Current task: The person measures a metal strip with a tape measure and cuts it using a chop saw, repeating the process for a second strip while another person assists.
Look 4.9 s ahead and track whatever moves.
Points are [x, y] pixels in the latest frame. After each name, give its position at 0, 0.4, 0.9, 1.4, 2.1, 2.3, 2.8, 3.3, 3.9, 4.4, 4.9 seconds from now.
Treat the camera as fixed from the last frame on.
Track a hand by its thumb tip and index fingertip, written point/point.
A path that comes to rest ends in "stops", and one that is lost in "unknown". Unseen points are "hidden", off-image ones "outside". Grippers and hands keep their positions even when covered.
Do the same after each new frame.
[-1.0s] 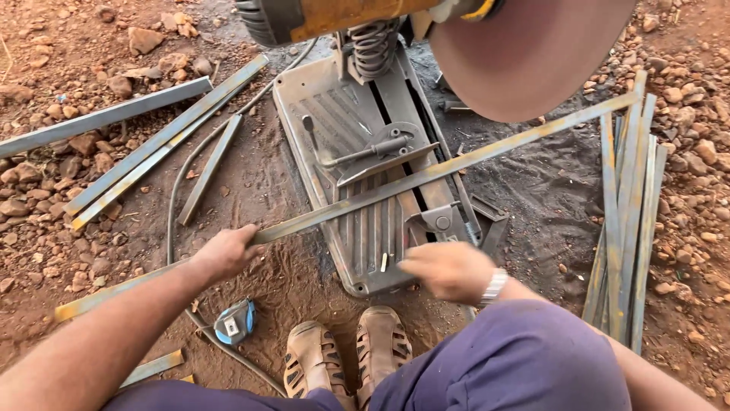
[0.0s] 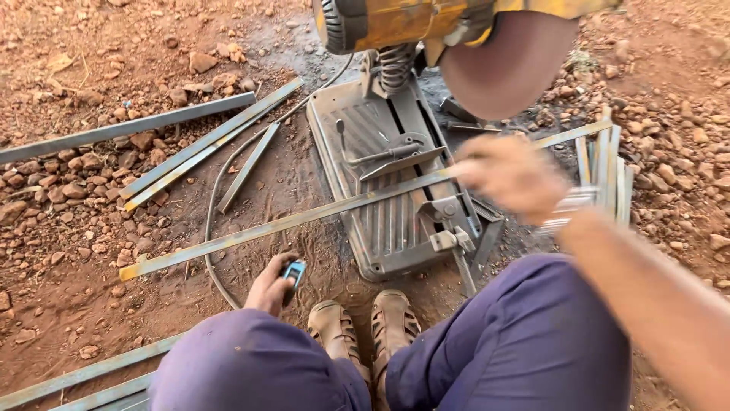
blue tape measure with yellow blade: [292, 275] [304, 274] [278, 288] [285, 269] [240, 236] [246, 238] [249, 232] [233, 258] [212, 279] [197, 281] [220, 262]
left hand: [290, 283]/[295, 258] [312, 262]/[311, 243] [290, 298]/[291, 270] [292, 281]/[296, 259] [242, 252]/[240, 236] [252, 253]/[248, 237] [256, 242]/[257, 223] [247, 231]/[242, 229] [249, 260]/[252, 269] [241, 270]/[234, 282] [255, 244]/[251, 259]
right hand: [465, 173]/[468, 176] [317, 264]/[326, 265] [567, 129]/[551, 130] [497, 218]/[494, 217] [508, 156]/[500, 166] [505, 157]/[498, 169] [497, 168]/[496, 176] [402, 194]/[399, 186] [398, 208]/[398, 211] [412, 206]/[411, 222] [416, 189]/[413, 201]

